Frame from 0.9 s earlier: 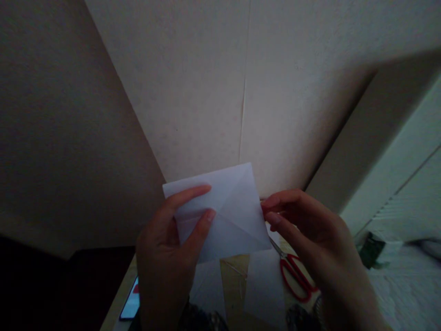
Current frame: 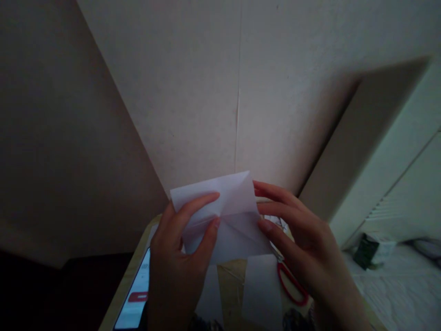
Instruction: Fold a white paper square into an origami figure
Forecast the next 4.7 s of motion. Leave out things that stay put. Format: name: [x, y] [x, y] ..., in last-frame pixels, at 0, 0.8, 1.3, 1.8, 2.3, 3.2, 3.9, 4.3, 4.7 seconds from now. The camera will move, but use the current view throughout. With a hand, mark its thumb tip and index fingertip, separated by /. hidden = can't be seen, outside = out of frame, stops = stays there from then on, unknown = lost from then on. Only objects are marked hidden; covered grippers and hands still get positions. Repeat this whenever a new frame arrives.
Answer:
white creased origami paper square: [222, 216] [232, 229] [232, 233] [234, 212] [229, 211] [233, 237] [241, 219] [235, 204] [231, 213]
left hand: [215, 215]/[216, 199] [228, 223]/[234, 215] [215, 230]/[223, 220] [240, 232]/[206, 178] [236, 236]/[217, 185] [236, 259]/[227, 188] [221, 227]/[214, 182] [223, 214]/[196, 176] [226, 217]/[204, 181]
right hand: [253, 217]/[246, 217] [251, 223]/[247, 230] [252, 220]/[251, 226] [264, 203]/[267, 210] [244, 217]/[254, 175] [247, 224]/[236, 220] [272, 202]/[277, 211] [269, 209]/[273, 217] [264, 214]/[262, 221]

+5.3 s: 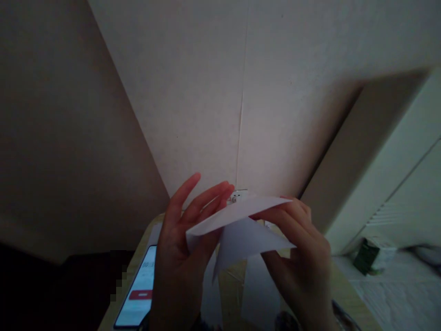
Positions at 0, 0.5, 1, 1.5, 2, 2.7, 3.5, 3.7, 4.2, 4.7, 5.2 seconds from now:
white creased origami paper square: [238, 223] [235, 216] [225, 212] [234, 214] [232, 214] [237, 219] [237, 227] [231, 224] stops
left hand: [224, 210]/[199, 178] [239, 216]/[226, 198] [222, 206]/[206, 183] [222, 204]/[215, 189] [225, 206]/[217, 191] [227, 212]/[227, 201] [230, 208]/[214, 189] [228, 206]/[215, 190] [234, 215]/[221, 195] [234, 223]/[219, 198] [233, 220]/[224, 205]
right hand: [258, 224]/[246, 221] [260, 213]/[245, 214] [249, 225]/[234, 209] [261, 225]/[240, 211] [249, 226]/[236, 219] [262, 236]/[240, 223] [246, 235]/[233, 221] [233, 240]/[229, 219] [239, 224]/[238, 236] [240, 223]/[239, 231] [242, 221]/[243, 229]

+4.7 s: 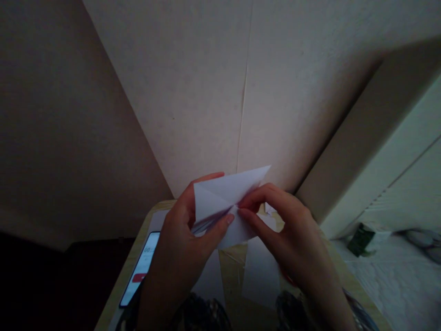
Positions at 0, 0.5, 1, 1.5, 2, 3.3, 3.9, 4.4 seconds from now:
white creased origami paper square: [232, 206] [230, 208] [235, 206] [237, 204] [231, 190] [225, 182] stops
left hand: [237, 207]/[220, 183] [235, 204]/[226, 189] [238, 206]/[230, 186] [242, 208]/[215, 172] [225, 190]/[201, 166] [226, 181]/[215, 173] [217, 181]/[214, 171] [212, 182]/[217, 174]
right hand: [242, 208]/[242, 216] [245, 205]/[246, 213] [247, 206]/[248, 213] [257, 200]/[252, 204] [251, 215]/[249, 214] [247, 202]/[237, 197] [249, 195]/[242, 197] [245, 196]/[240, 192]

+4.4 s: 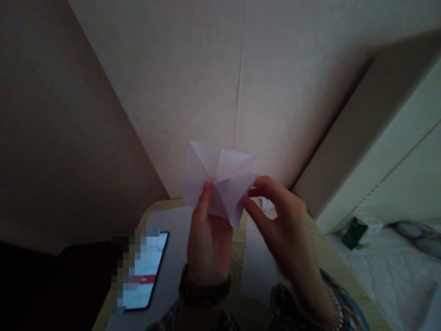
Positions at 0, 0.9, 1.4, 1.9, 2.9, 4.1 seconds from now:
white creased origami paper square: [220, 180] [241, 201] [242, 200] [237, 192] [242, 196] [254, 192]
left hand: [208, 181]/[213, 173] [234, 197]/[216, 188] [239, 198]/[223, 185] [229, 187]/[219, 182] [232, 188]/[224, 186] [243, 193]/[238, 189]
right hand: [241, 194]/[236, 191] [253, 200]/[250, 207] [253, 202]/[255, 199] [256, 200]/[254, 199] [256, 193]/[260, 198] [268, 194]/[263, 201]

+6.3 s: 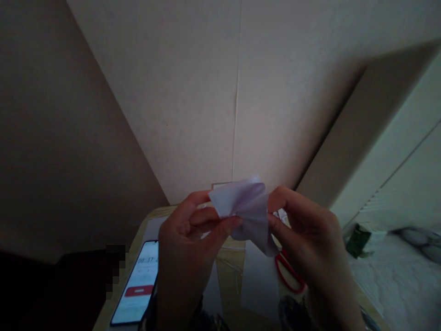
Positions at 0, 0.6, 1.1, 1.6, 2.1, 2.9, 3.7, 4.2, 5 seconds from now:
white creased origami paper square: [245, 211] [250, 232] [249, 241] [246, 249] [242, 247] [223, 211] [229, 212] [233, 205] [232, 198]
left hand: [243, 213]/[227, 201] [246, 227]/[237, 214] [246, 234]/[247, 220] [243, 243]/[251, 231] [241, 237]/[250, 232] [228, 209]/[214, 202] [239, 216]/[216, 190] [240, 216]/[223, 201] [225, 205]/[206, 196]
right hand: [249, 208]/[263, 228] [248, 215]/[263, 224] [243, 222]/[263, 231] [249, 218]/[267, 236] [247, 214]/[267, 246] [240, 214]/[246, 236] [249, 210]/[253, 229] [238, 219]/[240, 230] [241, 223]/[239, 244]

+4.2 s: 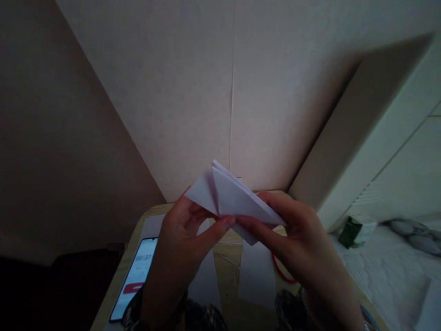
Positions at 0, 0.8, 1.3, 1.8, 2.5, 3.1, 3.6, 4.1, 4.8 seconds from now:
white creased origami paper square: [229, 200] [229, 193] [219, 230] [218, 203] [227, 204] [225, 207] [223, 211] [221, 213] [229, 205]
left hand: [236, 210]/[219, 195] [221, 200]/[201, 191] [214, 189]/[208, 202] [217, 211]/[221, 198] [217, 203]/[219, 187] [234, 219]/[214, 181] [233, 232]/[209, 181] [230, 221]/[210, 180] [218, 210]/[217, 203]
right hand: [234, 213]/[237, 223] [237, 217]/[236, 237] [244, 210]/[219, 204] [233, 213]/[221, 190] [250, 200]/[247, 174] [236, 226]/[232, 187] [237, 242]/[227, 195] [247, 220]/[232, 201] [275, 194]/[247, 197]

